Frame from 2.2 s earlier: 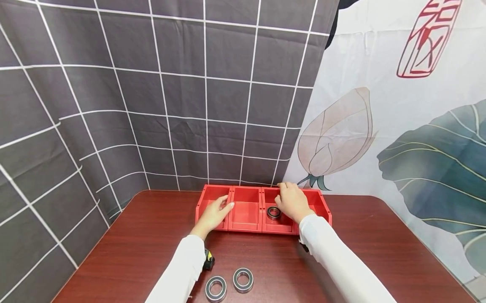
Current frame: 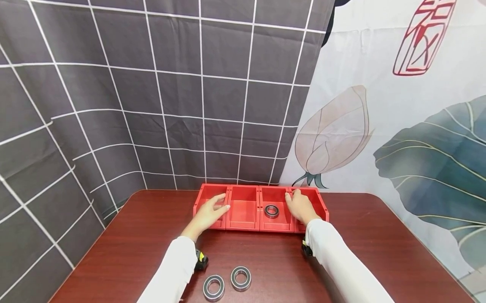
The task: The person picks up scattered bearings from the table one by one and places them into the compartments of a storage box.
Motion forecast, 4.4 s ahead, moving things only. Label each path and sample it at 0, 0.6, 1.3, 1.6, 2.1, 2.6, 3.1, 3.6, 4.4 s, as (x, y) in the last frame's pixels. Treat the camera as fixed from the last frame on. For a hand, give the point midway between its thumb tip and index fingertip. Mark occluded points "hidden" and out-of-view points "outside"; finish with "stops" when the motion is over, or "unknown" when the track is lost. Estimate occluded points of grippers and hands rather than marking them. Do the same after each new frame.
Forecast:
left hand: (230, 201) (230, 205) (233, 244) (230, 263) (227, 281) (227, 297) (227, 296) (228, 297) (224, 287)

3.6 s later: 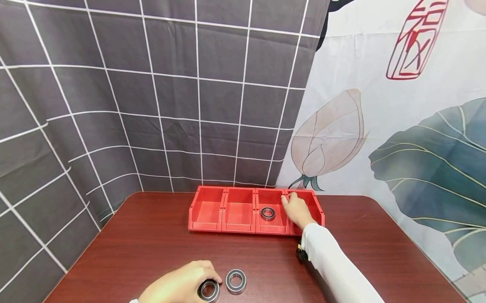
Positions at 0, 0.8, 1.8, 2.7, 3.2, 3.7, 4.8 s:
metal ball bearing: (209, 290) (208, 283) (215, 236) (223, 217) (228, 211) (231, 206) (238, 202)
left hand: (222, 300) (219, 289) (224, 238) (231, 220) (237, 214) (240, 209) (246, 204)

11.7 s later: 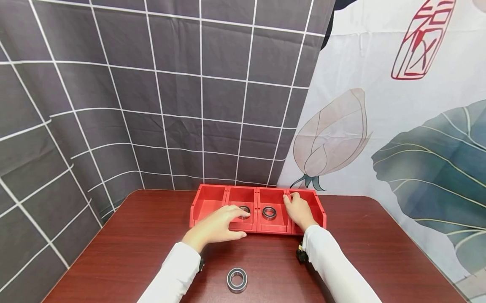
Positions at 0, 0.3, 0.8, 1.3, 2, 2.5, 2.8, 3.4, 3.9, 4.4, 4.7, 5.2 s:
metal ball bearing: (237, 279) (237, 279) (237, 279) (237, 279) (237, 279) (237, 280) (237, 280) (237, 280) (238, 281) (236, 274) (236, 267) (232, 252)
left hand: (250, 227) (252, 236) (252, 253) (251, 266) (250, 281) (247, 287) (247, 288) (247, 287) (246, 288) (244, 279) (244, 271) (242, 256)

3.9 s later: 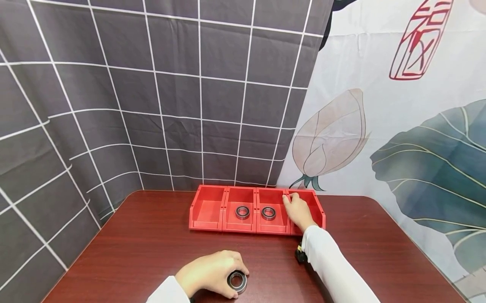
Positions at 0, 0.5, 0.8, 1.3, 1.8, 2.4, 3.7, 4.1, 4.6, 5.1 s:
metal ball bearing: (237, 281) (236, 274) (235, 267) (232, 253) (223, 239) (210, 221) (210, 207) (213, 207) stops
left hand: (246, 288) (243, 280) (243, 271) (241, 256) (233, 241) (219, 222) (216, 209) stops

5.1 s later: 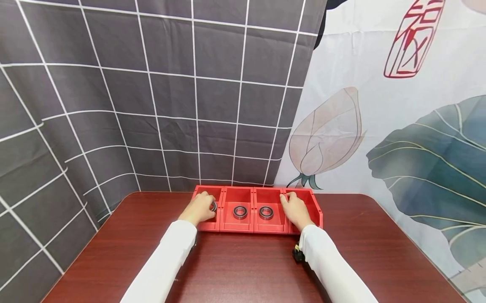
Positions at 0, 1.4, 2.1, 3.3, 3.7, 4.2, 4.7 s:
left hand: (216, 209) (218, 214) (217, 212) (216, 207) (216, 208) (223, 215) (235, 227)

